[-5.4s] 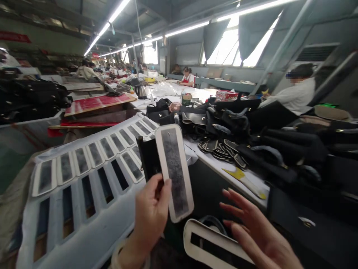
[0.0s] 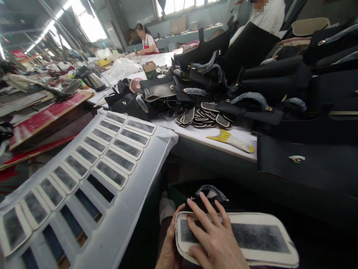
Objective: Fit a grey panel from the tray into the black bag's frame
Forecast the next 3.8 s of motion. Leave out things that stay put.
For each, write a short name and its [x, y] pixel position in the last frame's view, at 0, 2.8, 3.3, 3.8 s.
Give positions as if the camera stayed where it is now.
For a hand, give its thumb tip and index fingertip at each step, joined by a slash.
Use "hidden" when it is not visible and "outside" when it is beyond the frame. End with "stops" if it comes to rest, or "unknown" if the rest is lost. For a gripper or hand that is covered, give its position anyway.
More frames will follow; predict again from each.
black bag with cream frame: [224, 228] hidden [228, 213] [225, 213]
left hand: [172, 219]/[184, 207] [283, 258]/[285, 241] [277, 252]/[282, 241] [285, 260]/[285, 242]

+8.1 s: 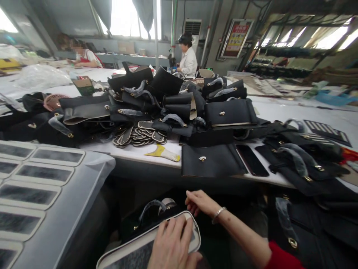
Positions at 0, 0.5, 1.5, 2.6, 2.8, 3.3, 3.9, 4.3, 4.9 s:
grey panel with cream border: [150, 249] [158, 245] [153, 251] [161, 246] [162, 244] [163, 243] [167, 238] [168, 237] [165, 235]
black bag with cream frame: [150, 226] [156, 224] [152, 235] [158, 232] [156, 230] [156, 229] [161, 226] [163, 225] [161, 222]
left hand: [200, 255]/[192, 219] [198, 254]/[191, 220] [192, 234]/[194, 229] [170, 233]/[188, 224] [171, 235]/[191, 224] [169, 237]/[190, 215] [185, 218]/[195, 222] [183, 212]/[193, 220] [179, 212]/[189, 220]
right hand: [183, 192]/[187, 208] [179, 200]/[173, 217] [179, 209]/[174, 215] [196, 223]/[196, 237] [195, 221]/[196, 236] [192, 227]/[188, 225] [195, 226]/[193, 245] [195, 217]/[193, 222] [182, 221]/[182, 229]

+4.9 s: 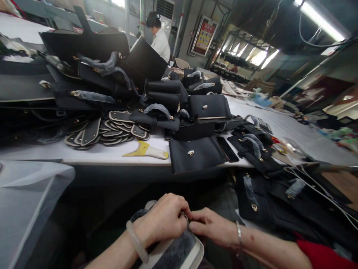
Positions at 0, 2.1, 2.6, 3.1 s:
grey panel with cream border: [170, 254] [162, 267] outside outside
black bag with cream frame: [162, 239] hidden [131, 258] hidden
left hand: [182, 220]/[193, 224] [163, 245]/[173, 225] unknown

